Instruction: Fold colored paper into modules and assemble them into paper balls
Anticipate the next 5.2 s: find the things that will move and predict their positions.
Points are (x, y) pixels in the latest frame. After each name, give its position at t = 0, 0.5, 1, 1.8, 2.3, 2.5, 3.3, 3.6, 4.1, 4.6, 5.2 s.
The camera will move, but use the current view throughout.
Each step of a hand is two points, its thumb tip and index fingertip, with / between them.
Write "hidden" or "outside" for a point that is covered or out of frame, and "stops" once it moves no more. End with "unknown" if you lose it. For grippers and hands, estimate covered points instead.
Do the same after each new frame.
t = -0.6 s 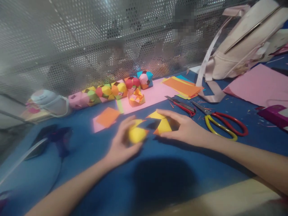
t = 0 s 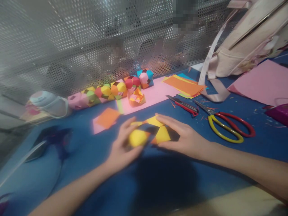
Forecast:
yellow origami half-ball: (150, 131) (149, 135) (150, 134) (150, 133) (149, 134) (145, 135) (144, 140) (143, 144) (144, 144) (145, 144) (147, 138)
left hand: (141, 146)/(140, 125) (142, 150)/(141, 131) (143, 149)/(143, 128) (142, 152)/(142, 127) (138, 149)/(139, 123) (136, 147)/(136, 123) (132, 141)/(137, 124) (131, 147)/(138, 128) (133, 145)/(141, 129) (136, 139)/(143, 128) (131, 128)/(139, 119)
right hand: (160, 144)/(153, 118) (159, 150)/(153, 121) (159, 143)/(153, 119) (157, 142)/(152, 119) (161, 144)/(151, 119) (160, 147)/(149, 122) (157, 153)/(147, 128) (157, 161)/(147, 130) (158, 162)/(145, 131) (156, 155)/(145, 131) (155, 131)/(148, 127)

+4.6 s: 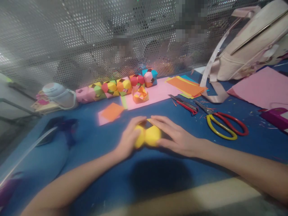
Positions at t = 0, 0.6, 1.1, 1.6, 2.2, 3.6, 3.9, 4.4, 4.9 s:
yellow origami half-ball: (148, 134) (149, 130) (150, 130) (166, 103) (171, 98) (169, 100) (167, 104) (171, 116) (172, 129)
orange and yellow origami half-ball: (140, 95) (140, 95) (140, 95) (141, 94) (138, 96) (149, 130) (148, 130) (149, 131) (151, 133)
left hand: (139, 128)/(146, 120) (136, 119)/(142, 113) (139, 122)/(145, 115) (144, 103)/(138, 91) (139, 101)/(139, 102) (149, 147)/(153, 115) (140, 125)/(145, 110) (145, 129)/(149, 114) (157, 143)/(155, 118)
right hand: (156, 142)/(148, 123) (157, 123)/(150, 120) (156, 122)/(148, 123) (178, 95)/(168, 94) (183, 90)/(174, 93) (178, 98)/(175, 99) (176, 103)/(171, 103) (185, 118)/(178, 110) (184, 138)/(175, 119)

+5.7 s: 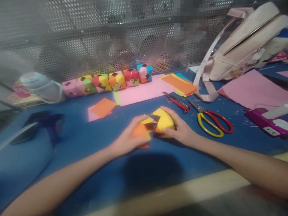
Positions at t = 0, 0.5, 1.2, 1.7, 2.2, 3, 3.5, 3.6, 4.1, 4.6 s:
yellow origami half-ball: (162, 121) (167, 125) (160, 128) (158, 127) (160, 129) (162, 129) (161, 129) (161, 129) (155, 129) (149, 131)
orange and yellow origami half-ball: (144, 130) (139, 127) (140, 129) (142, 131) (143, 132) (144, 134) (144, 133) (144, 133) (141, 132) (134, 129)
left hand: (148, 140)/(149, 118) (142, 142)/(140, 115) (144, 146)/(143, 116) (147, 142)/(143, 116) (145, 144)/(148, 118) (140, 142)/(144, 116) (141, 143)/(143, 116) (141, 142)/(143, 117) (139, 129)/(141, 113) (129, 116)/(136, 109)
right hand: (161, 131)/(159, 109) (167, 141)/(167, 111) (159, 144)/(158, 115) (156, 141)/(156, 115) (160, 142)/(157, 115) (162, 137)/(156, 112) (159, 135)/(155, 110) (157, 133)/(154, 110) (151, 131)/(151, 105) (151, 126)/(145, 111)

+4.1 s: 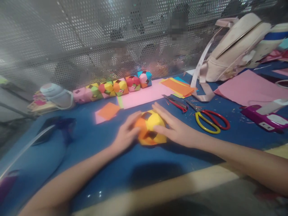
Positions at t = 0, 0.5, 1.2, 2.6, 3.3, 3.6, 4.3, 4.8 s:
yellow origami half-ball: (156, 127) (151, 129) (150, 122) (150, 123) (150, 125) (149, 127) (151, 125) (148, 121)
orange and yellow origami half-ball: (143, 130) (137, 128) (136, 121) (137, 125) (139, 127) (138, 128) hidden hidden
left hand: (141, 127)/(142, 113) (132, 116)/(138, 111) (139, 121)/(136, 108) (132, 117)/(136, 110) (135, 118)/(137, 111) (136, 119)/(138, 113) (147, 124)/(138, 108) (142, 120)/(134, 106)
right hand: (152, 128)/(151, 106) (151, 124)/(146, 111) (153, 122)/(153, 106) (151, 128)/(154, 107) (152, 128)/(147, 110) (151, 130)/(145, 113) (159, 110)/(152, 107) (150, 129)/(153, 103)

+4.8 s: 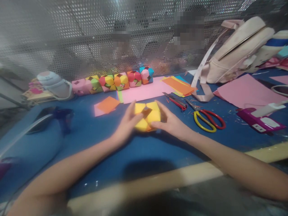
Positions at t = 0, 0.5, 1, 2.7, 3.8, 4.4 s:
yellow origami half-ball: (148, 116) (149, 114) (149, 115) (147, 117) (148, 120) (151, 122)
left hand: (142, 114)/(135, 101) (148, 124)/(145, 103) (146, 125)/(145, 105) unknown
right hand: (150, 123)/(154, 99) (154, 120)/(152, 102) (156, 121)/(150, 102) (155, 113)/(154, 101) (151, 121)/(151, 108) (153, 119)/(154, 107)

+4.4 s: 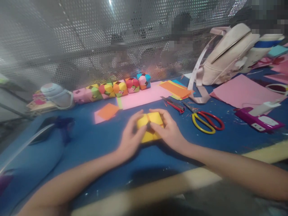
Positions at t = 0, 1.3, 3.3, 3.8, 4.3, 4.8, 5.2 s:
yellow origami half-ball: (150, 127) (150, 126) (145, 118) (150, 119) (149, 116) (148, 119) (148, 121)
left hand: (144, 126)/(143, 116) (153, 145)/(145, 112) (143, 113)/(146, 109) (139, 108)/(148, 108) (141, 111)/(143, 105) (139, 111)/(145, 109) (139, 112)/(145, 112)
right hand: (151, 124)/(152, 112) (150, 121)/(150, 109) (153, 111)/(150, 104) (156, 107)/(150, 100) (153, 110)/(156, 99) (151, 112)/(149, 103) (149, 128)/(144, 105)

